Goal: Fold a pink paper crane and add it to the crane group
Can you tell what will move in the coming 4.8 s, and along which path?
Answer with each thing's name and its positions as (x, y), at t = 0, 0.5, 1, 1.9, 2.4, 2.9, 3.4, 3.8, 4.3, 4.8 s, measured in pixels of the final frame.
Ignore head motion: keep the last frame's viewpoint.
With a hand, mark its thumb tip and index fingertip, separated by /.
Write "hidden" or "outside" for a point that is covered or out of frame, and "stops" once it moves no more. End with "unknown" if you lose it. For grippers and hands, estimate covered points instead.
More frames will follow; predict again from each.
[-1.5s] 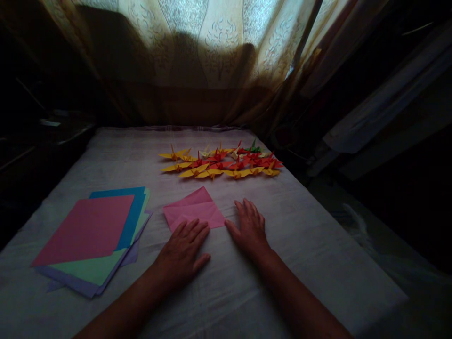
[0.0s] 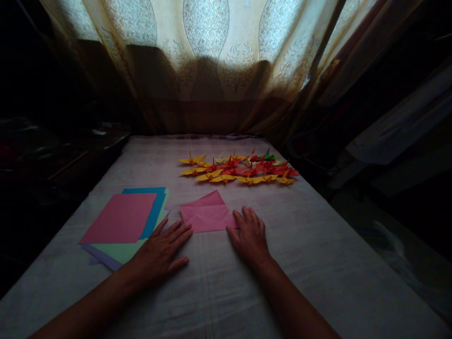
pink folded origami paper: (208, 214) (212, 211) (215, 217) (209, 226) (207, 223) stops
left hand: (187, 260)/(193, 232) (200, 228)/(201, 208) (203, 225)/(206, 232) (193, 250)/(201, 235) (197, 251)/(200, 235) (193, 252)/(209, 242) (189, 258)/(210, 245) (191, 263)/(210, 247) (187, 268)/(204, 257) (188, 273)/(204, 258)
right hand: (230, 226)/(234, 213) (237, 225)/(230, 221) (238, 221)/(230, 205) (230, 237)/(226, 237) (224, 219)/(225, 221) (219, 217)/(224, 219) (220, 216)/(223, 217) (220, 216)/(224, 216) (220, 216)/(224, 220) (212, 232)/(225, 219)

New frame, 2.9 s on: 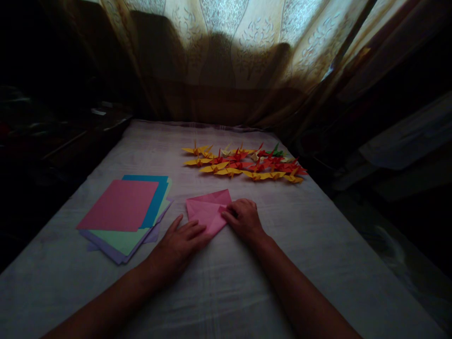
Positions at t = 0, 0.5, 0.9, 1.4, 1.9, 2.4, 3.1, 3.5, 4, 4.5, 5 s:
left hand: (194, 245)/(211, 236) (189, 250)/(212, 239) (192, 256)/(212, 241) (188, 261)/(206, 251) (188, 266)/(206, 252) (189, 265)/(207, 250) (196, 265)/(208, 247) (197, 264)/(207, 250) (197, 264)/(206, 244) (194, 274)/(201, 261) (193, 229)/(199, 217)
right hand: (223, 212)/(227, 214) (223, 210)/(227, 211) (223, 210)/(228, 211) (224, 210)/(228, 214) (215, 226)/(228, 213) (212, 231)/(228, 214) (240, 208)/(238, 208) (210, 244)/(206, 228) (211, 245)/(206, 229) (211, 245)/(207, 229) (209, 245)/(213, 237)

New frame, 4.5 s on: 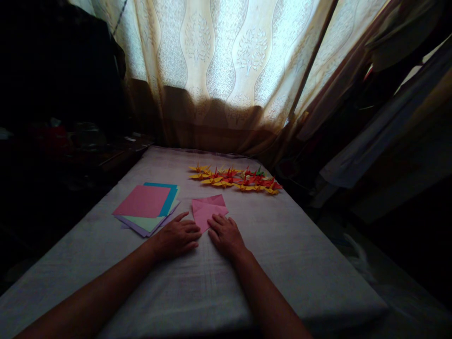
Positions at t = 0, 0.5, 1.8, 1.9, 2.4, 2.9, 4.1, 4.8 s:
pink folded origami paper: (208, 210) (210, 214) (209, 217) (212, 219) (217, 221) (213, 223) (214, 224) (218, 224)
left hand: (198, 244)/(203, 239) (197, 219)/(201, 211) (198, 224)/(199, 226) (202, 230)/(200, 227) (198, 229)/(203, 229) (199, 219)/(204, 206) (202, 252)/(207, 230) (209, 232)/(208, 232)
right hand: (210, 231)/(207, 221) (208, 232)/(211, 227) (219, 228)/(215, 226) (223, 230)/(218, 227) (230, 237)/(224, 235) (230, 222)/(231, 214) (225, 249)/(222, 230) (229, 233)/(225, 233)

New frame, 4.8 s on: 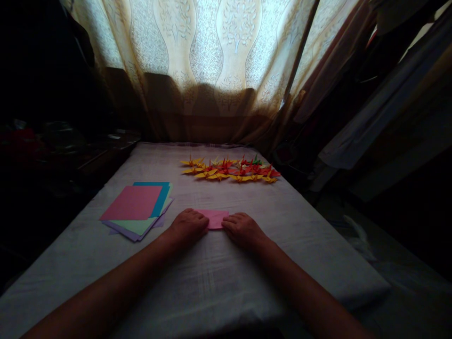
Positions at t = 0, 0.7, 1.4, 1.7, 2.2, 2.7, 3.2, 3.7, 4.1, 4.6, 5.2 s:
pink folded origami paper: (214, 219) (201, 202) (202, 215) (201, 211) stops
left hand: (205, 229)/(204, 230) (197, 197)/(196, 200) (184, 221)/(194, 211) (193, 220)/(197, 218) (193, 210)/(193, 195) (200, 220)/(204, 212) (201, 223)/(204, 211) (202, 232)/(206, 214) (197, 234)/(204, 218) (190, 218)/(194, 213) (198, 224)/(199, 208)
right hand: (227, 228)/(222, 228) (226, 208)/(217, 196) (213, 226)/(205, 223) (213, 218)/(209, 218) (209, 207)/(212, 199) (210, 208)/(211, 201) (211, 209)/(209, 204) (207, 225)/(203, 214) (212, 229)/(207, 217) stops

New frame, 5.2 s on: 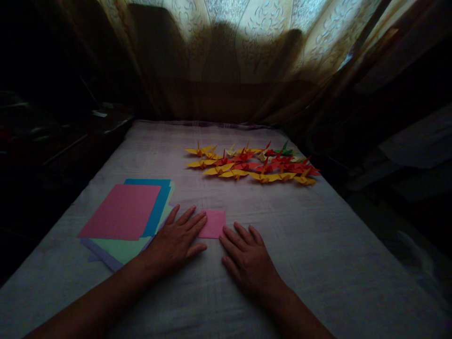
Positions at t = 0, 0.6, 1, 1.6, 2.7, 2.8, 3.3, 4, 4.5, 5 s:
pink folded origami paper: (212, 224) (213, 223) (212, 224) (210, 228) (202, 224) (201, 224) (201, 224) (203, 224) stops
left hand: (206, 247)/(208, 219) (206, 232)/(203, 208) (206, 234)/(203, 211) (200, 236)/(209, 232) (198, 253)/(205, 240) (198, 253)/(205, 240) (197, 252)/(205, 240) (198, 251)/(206, 240) (197, 250)/(206, 240) (190, 241)/(196, 225)
right hand: (224, 255)/(219, 237) (224, 254)/(219, 236) (224, 254)/(219, 236) (231, 244)/(225, 234) (223, 229)/(224, 236) (223, 228)/(224, 235) (222, 227)/(223, 232) (220, 233)/(229, 221) (233, 238)/(231, 231) (220, 250)/(216, 237)

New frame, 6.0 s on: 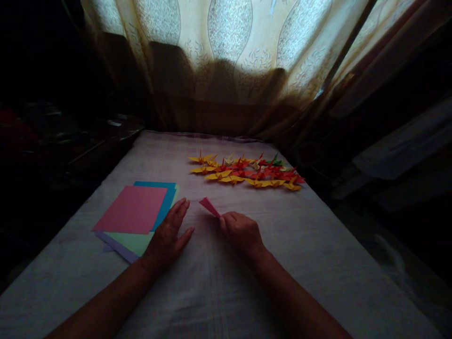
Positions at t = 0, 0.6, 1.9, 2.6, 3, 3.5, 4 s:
pink folded origami paper: (210, 209) (207, 217) (210, 226) (205, 223) stops
left hand: (190, 226)/(190, 203) (198, 227)/(193, 204) (204, 237)/(208, 239) (197, 249)/(209, 236) stops
right hand: (222, 218)/(222, 226) (221, 219)/(218, 235) (220, 240)/(215, 241) (218, 224)/(217, 217) (219, 223)/(217, 216) (216, 224)/(218, 210) (229, 225)/(235, 207)

